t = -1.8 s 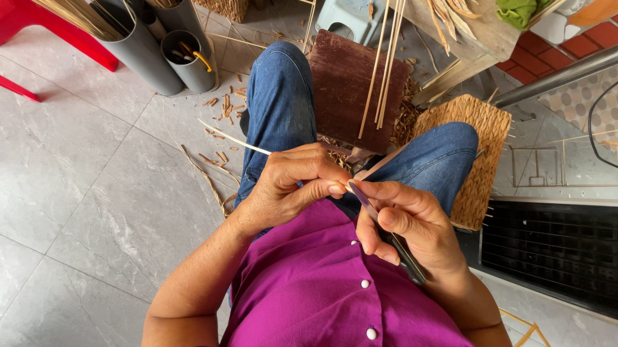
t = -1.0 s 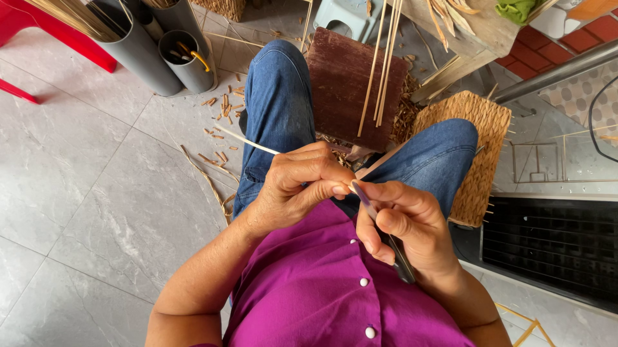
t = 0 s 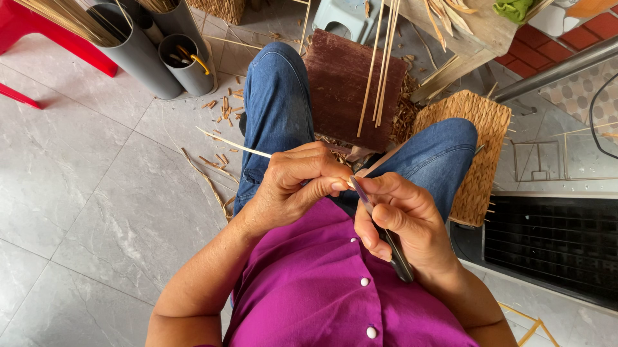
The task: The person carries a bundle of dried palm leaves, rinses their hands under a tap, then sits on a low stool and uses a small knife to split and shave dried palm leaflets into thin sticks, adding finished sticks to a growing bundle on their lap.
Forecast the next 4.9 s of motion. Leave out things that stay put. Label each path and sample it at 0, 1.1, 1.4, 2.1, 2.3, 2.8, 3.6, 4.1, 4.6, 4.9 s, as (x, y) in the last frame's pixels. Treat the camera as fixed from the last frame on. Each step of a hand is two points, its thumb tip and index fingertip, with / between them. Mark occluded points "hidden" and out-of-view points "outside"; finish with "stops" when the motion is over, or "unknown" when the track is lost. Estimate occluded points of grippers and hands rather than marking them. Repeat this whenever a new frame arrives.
small knife with black handle: (381, 227) (388, 217) (388, 216) (387, 202) (380, 200) (382, 196) (396, 190) (417, 180) (416, 119) (388, 117)
long pale palm stick: (272, 156) (267, 174) (260, 177) (255, 189) (253, 193) (281, 180) (379, 159) (418, 153) (384, 134) (365, 109)
left hand: (346, 186)/(351, 180) (349, 188)/(355, 182) (347, 186)/(351, 179) (345, 173)/(346, 176) (346, 173)/(347, 173) (340, 168)/(340, 171) (345, 168)/(345, 168) (367, 161)/(369, 143) (366, 146)/(383, 157) (350, 145)/(362, 162)
right hand: (383, 209)/(361, 182) (394, 197)/(374, 179) (389, 193)/(367, 179) (385, 176)/(372, 166) (384, 170)/(374, 163) (382, 167)/(374, 163) (397, 164)/(388, 157) (435, 164)/(425, 150) (409, 114)/(419, 101) (371, 112)/(385, 94)

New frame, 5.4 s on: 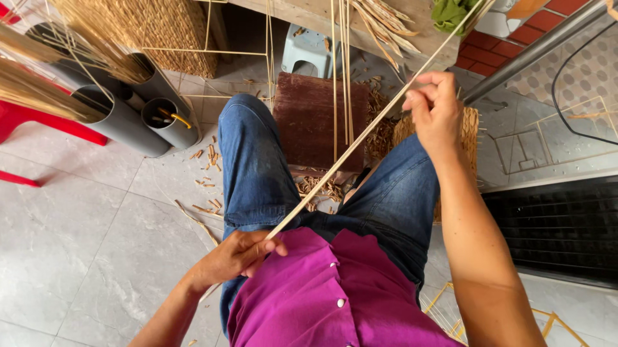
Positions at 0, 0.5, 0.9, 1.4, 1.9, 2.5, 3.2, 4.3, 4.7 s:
small knife with black handle: (356, 143) (374, 140) (407, 130) (441, 120) (392, 145) (345, 170) (347, 167) (367, 147) (366, 195)
long pale palm stick: (348, 152) (340, 151) (321, 181) (278, 180) (287, 163) (325, 143) (335, 126) (274, 108) (206, 94)
split-off pale palm stick: hidden hidden hidden hidden hidden hidden hidden (374, 60) (354, 65)
left hand: (277, 244)/(286, 253) (325, 179)/(340, 178) (304, 201)/(315, 208) (275, 187)/(288, 191) (306, 119)/(313, 115) (295, 181)/(300, 183) (306, 164)/(307, 169) (280, 145)/(280, 141) (292, 158)/(284, 153)
right hand: (412, 89)/(424, 77) (357, 135)/(371, 121) (410, 92)/(424, 79) (439, 93)/(432, 89) (282, 186)/(282, 190) (327, 137)/(320, 139) (330, 135)/(325, 131) (354, 122)/(343, 120) (349, 194)/(338, 196)

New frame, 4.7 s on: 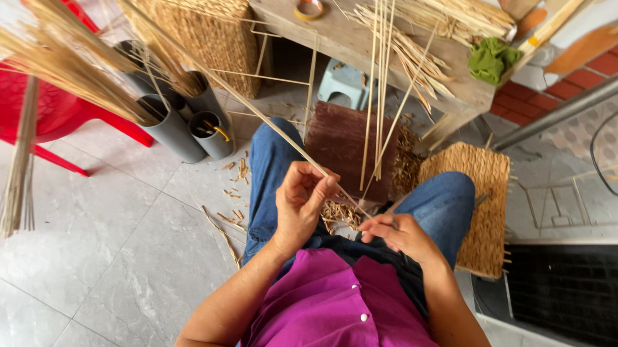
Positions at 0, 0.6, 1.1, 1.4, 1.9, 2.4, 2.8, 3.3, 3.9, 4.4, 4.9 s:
small knife with black handle: (391, 227) (414, 223) (367, 233) (378, 228) (362, 242) (360, 242) (358, 241) (357, 240) (355, 235) (351, 226) (350, 222)
long pale palm stick: (261, 116) (238, 233) (268, 211) (275, 210) (275, 221) (276, 220) (275, 219) (276, 219) (277, 222) (288, 212) (324, 201)
left hand: (328, 181)/(321, 176) (361, 237)/(367, 215) (332, 190)/(338, 177) (332, 198)/(340, 183) (337, 207)/(343, 196) (338, 209)/(342, 196) (338, 210)/(342, 197) (338, 212)/(341, 199) (336, 211)/(335, 199) (330, 208)/(334, 193) (326, 209)/(334, 192)
right hand: (375, 223)/(363, 224) (390, 214)/(383, 212) (376, 217)/(347, 208) (388, 219)/(365, 188) (375, 230)/(358, 189) (373, 231)/(359, 192) (370, 231)/(358, 194) (369, 230)/(356, 199) (367, 219)/(353, 189) (361, 209)/(347, 181) (360, 201)/(346, 183)

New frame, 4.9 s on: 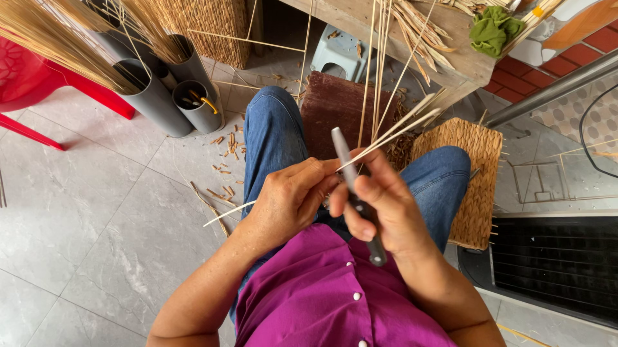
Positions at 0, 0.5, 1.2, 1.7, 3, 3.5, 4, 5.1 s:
small knife with black handle: (356, 197) (356, 188) (364, 179) (350, 184) (356, 181) (353, 180) (345, 185) (347, 187)
long pale palm stick: (328, 174) (362, 147) (389, 134) (388, 131) (395, 133) (395, 134) (397, 131) (400, 121)
left hand: (331, 183)/(340, 165) (329, 178)/(337, 162) (326, 175)/(330, 166) (326, 177)/(329, 170) (320, 179)/(322, 171) (318, 176)/(321, 168) (324, 171)/(327, 163) (329, 175)/(331, 171)
right hand: (368, 175)/(353, 155) (366, 165)/(351, 147) (369, 162)/(356, 142) (356, 164)/(343, 150) (358, 162)/(345, 151) (355, 162)/(342, 151) (346, 165)/(333, 157) (346, 167)/(335, 157)

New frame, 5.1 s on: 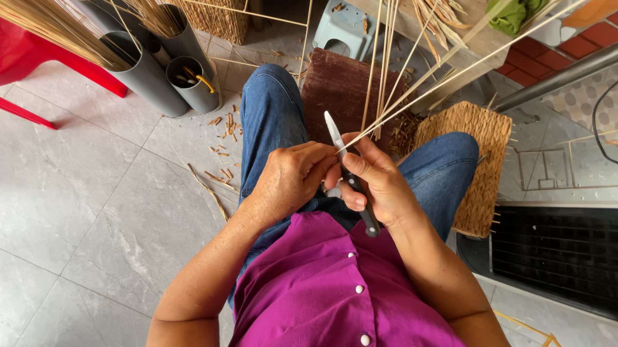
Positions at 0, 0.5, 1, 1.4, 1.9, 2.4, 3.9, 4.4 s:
small knife with black handle: (350, 174) (349, 174) (348, 175) (346, 176) (348, 176) (349, 177) (340, 203) (364, 169)
long pale palm stick: (410, 104) (414, 101) (418, 99) (421, 95) (420, 92) (420, 89) (360, 74) (357, 62)
very thin palm strip: hidden hidden hidden hidden hidden hidden (331, 70) (347, 65)
left hand: (331, 162)/(333, 158) (328, 163)/(332, 158) (328, 163)/(332, 158) (327, 164)/(330, 159) (330, 165)/(334, 160) (329, 165)/(334, 158) (341, 128)/(345, 126) (340, 146)/(343, 149)
right hand: (350, 153)/(338, 142) (349, 151)/(339, 145) (348, 151)/(337, 149) (346, 153)/(337, 150) (346, 155)/(337, 152) (345, 154)/(338, 151) (333, 179)/(329, 179) (355, 141)/(346, 143)

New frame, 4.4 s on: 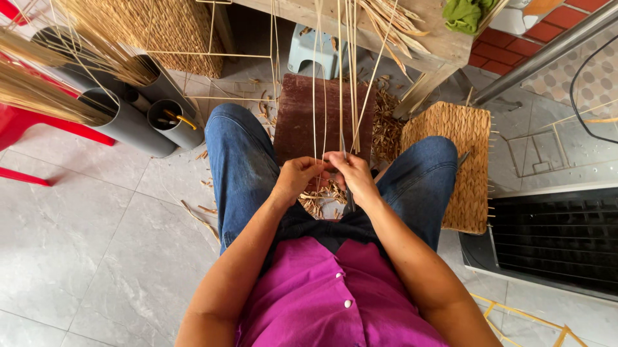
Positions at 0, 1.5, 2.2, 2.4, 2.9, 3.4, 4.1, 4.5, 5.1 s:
small knife with black handle: (348, 183) hidden (460, 123) (375, 144) (323, 188) (331, 192) (346, 215) stops
long pale palm stick: (323, 82) (335, 107) (360, 139) (301, 177) (247, 204) (247, 203) (250, 214) stops
left hand: (321, 164)/(325, 166) (336, 200)/(337, 200) (158, 214)/(155, 208) (136, 206)/(135, 189) (318, 162)/(321, 150) (313, 168)/(316, 161) (329, 184)/(329, 172) stops
right hand: (334, 157)/(326, 160) (334, 126)/(329, 125) (460, 100)/(459, 99) (361, 133)/(355, 133) (298, 192)/(302, 197) (333, 195)/(313, 184) (359, 203)/(343, 167) (357, 202)/(343, 169) (355, 205)/(342, 173)

